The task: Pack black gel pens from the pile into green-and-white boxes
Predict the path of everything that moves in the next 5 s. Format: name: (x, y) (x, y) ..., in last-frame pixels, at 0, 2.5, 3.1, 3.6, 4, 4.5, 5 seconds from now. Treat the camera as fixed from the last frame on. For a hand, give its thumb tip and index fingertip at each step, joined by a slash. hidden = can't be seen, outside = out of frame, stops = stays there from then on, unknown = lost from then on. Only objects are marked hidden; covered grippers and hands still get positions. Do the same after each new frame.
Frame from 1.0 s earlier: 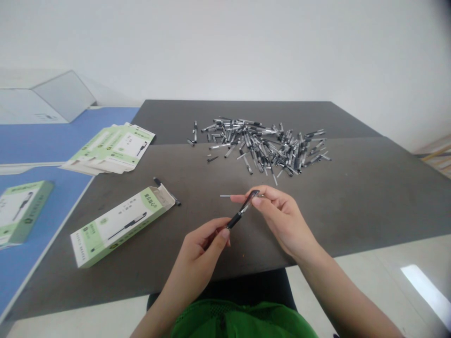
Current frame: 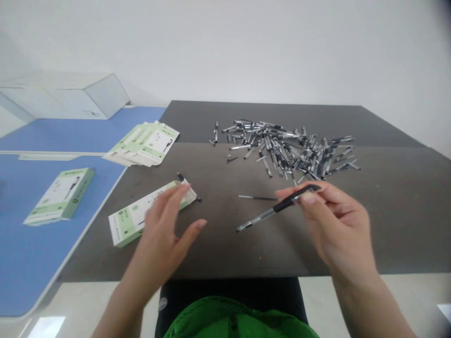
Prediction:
open green-and-white pen box: (147, 214) (185, 229) (182, 228) (149, 206) (147, 211) stops
black gel pen with clear barrel: (189, 187) (189, 187) (189, 187) (189, 187) (221, 170) (206, 211) (222, 217)
thin pen ink refill: (259, 198) (259, 198) (259, 198) (259, 198) (260, 202) (260, 205) (256, 215)
right hand: (297, 194)/(290, 191) (221, 238)/(206, 247) (219, 239)/(188, 224) (246, 167)/(247, 171) (227, 183)/(233, 190) (267, 203)/(267, 205) (261, 206)/(259, 211)

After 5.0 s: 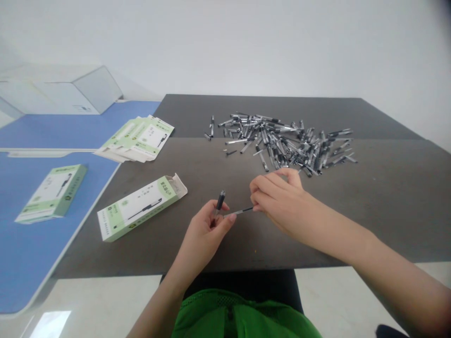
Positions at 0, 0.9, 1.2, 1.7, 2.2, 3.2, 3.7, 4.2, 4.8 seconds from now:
black gel pen with clear barrel: (217, 212) (223, 223) (221, 225) (224, 225) (227, 227) (207, 208) (206, 209) (217, 217) (218, 218)
thin pen ink refill: (250, 209) (282, 176) (277, 183) (279, 181) (281, 185) hidden hidden hidden hidden
silver cone pen tip: hidden hidden hidden hidden hidden hidden hidden (247, 178) (228, 193)
left hand: (237, 215)/(232, 219) (224, 219)/(237, 227) (222, 221)/(235, 231) (226, 222)/(236, 232) (229, 223)/(238, 236) (205, 205)/(216, 215) (204, 206)/(214, 216) (220, 214)/(229, 226) (222, 214)/(231, 227)
right hand: (256, 200)/(255, 205) (289, 166)/(272, 186) (281, 172)/(266, 195) (279, 173)/(265, 196) (279, 176)/(268, 199) (290, 153)/(279, 152) (288, 165)/(285, 168) (246, 177)/(239, 180) (228, 189)/(224, 189)

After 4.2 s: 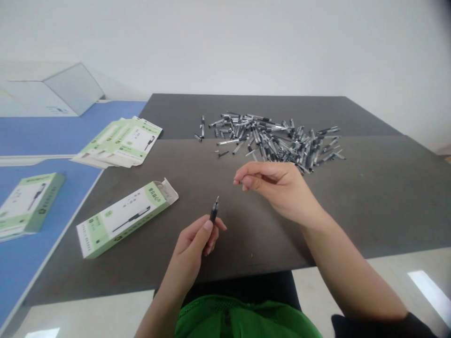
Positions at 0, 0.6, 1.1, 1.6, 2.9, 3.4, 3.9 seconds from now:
black gel pen with clear barrel: (210, 225) (213, 227) (212, 225) (207, 228) (207, 225) (199, 221) (199, 222)
silver cone pen tip: (240, 182) (220, 198) (217, 204) (217, 208) (218, 205) (207, 196) (207, 198)
left hand: (213, 220)/(224, 232) (215, 220)/(226, 232) (215, 222)/(225, 228) (204, 222)/(215, 223) (213, 225)/(218, 219) (203, 220)/(208, 218) (203, 220)/(208, 219)
right hand: (238, 181)/(232, 185) (220, 195)/(217, 195) (215, 205)/(214, 205) (210, 212)/(219, 211) (213, 204)/(220, 204) (284, 147)/(273, 146) (268, 164)/(272, 168)

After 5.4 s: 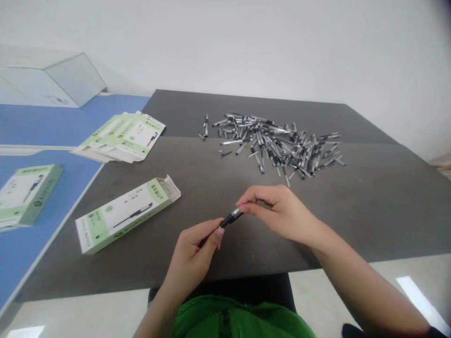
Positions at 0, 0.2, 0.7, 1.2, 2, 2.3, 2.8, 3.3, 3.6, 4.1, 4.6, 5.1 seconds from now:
open green-and-white pen box: (127, 215) (127, 215) (138, 207) (149, 211) (141, 210) (142, 214) (131, 221) stops
black gel pen with clear barrel: (218, 229) (219, 233) (200, 175) (154, 206) hidden hidden hidden hidden hidden hidden hidden hidden
pen cap with black clip: (238, 211) (240, 219) (223, 167) (167, 196) hidden hidden hidden hidden hidden hidden hidden hidden
black gel pen with clear barrel: (232, 143) (232, 143) (232, 143) (232, 143) (232, 143) (232, 143) (213, 231) (212, 206) (216, 214) (216, 217) (216, 220) (216, 221)
thin pen ink refill: hidden hidden hidden hidden hidden hidden hidden (260, 149) (262, 146) (259, 177) stops
left hand: (223, 228)/(230, 232) (224, 233)/(228, 247) (154, 213)/(138, 192) (163, 228)/(137, 194) (153, 216)/(139, 191) (157, 216)/(147, 193) (212, 230)/(216, 231) (218, 220)/(221, 220) (216, 218)/(222, 227) (214, 222)/(221, 228) (213, 225)/(220, 230) (212, 226)/(220, 231)
right hand: (241, 205)/(238, 211) (241, 214)/(240, 219) (231, 164)/(226, 168) (167, 195)/(168, 189) (244, 139)/(232, 139) (236, 142)/(232, 143) (219, 224)/(225, 231) (268, 150)/(260, 148) (263, 146)/(257, 152) (267, 171)/(258, 179) (269, 170)/(264, 182) (271, 171)/(262, 182)

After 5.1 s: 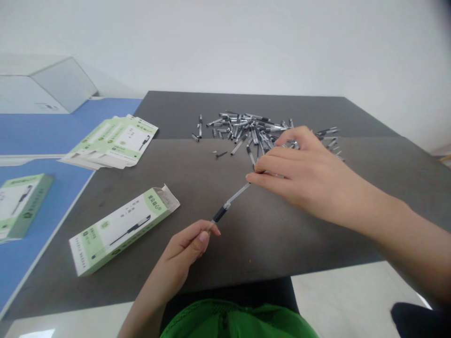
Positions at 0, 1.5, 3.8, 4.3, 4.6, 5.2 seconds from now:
black gel pen with clear barrel: (211, 226) (191, 218) hidden hidden hidden (186, 218)
thin pen ink refill: (254, 180) (189, 178) hidden hidden hidden hidden
left hand: (206, 233)/(215, 236) (194, 223)/(203, 226) unknown
right hand: (263, 174)/(256, 185) (251, 192)/(209, 181) (199, 129)/(197, 130) (191, 130)/(192, 125) (195, 126)/(194, 125) (205, 177)/(196, 173)

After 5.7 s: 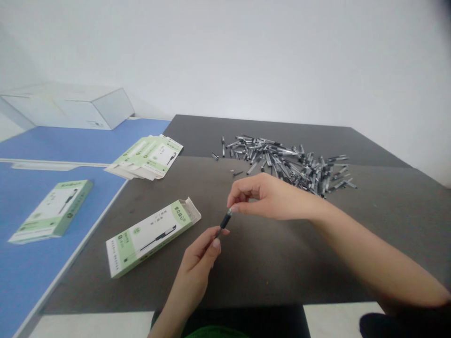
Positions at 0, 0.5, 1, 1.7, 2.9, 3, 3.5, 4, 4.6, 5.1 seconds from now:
black gel pen with clear barrel: (218, 234) (219, 239) (234, 245) (238, 249) (188, 232) (188, 231) (203, 242) (209, 244) stops
silver cone pen tip: (231, 210) (237, 222) (254, 225) (259, 227) (195, 205) (197, 203) (223, 219) (233, 226) (236, 232) (236, 231)
pen cap with black clip: (215, 157) (215, 157) (215, 157) (215, 157) (213, 155) (210, 154) (236, 210) (243, 222) (245, 222) (250, 223)
left hand: (222, 237)/(227, 233) (221, 240)/(222, 237) (230, 232)/(236, 240) (243, 237)/(238, 231) (191, 232)/(197, 230) (192, 232)/(199, 228) (206, 244)/(214, 241) (213, 249)/(221, 239) (213, 253)/(223, 239) (212, 253)/(223, 242)
right hand: (231, 211)/(229, 214) (232, 225)/(236, 224) (250, 222)/(252, 225) (256, 229)/(258, 227) (216, 157)/(215, 159) (216, 159)/(214, 161) (248, 209)/(241, 217) (258, 218)/(250, 231) (259, 221)/(248, 228) (263, 222)/(253, 228)

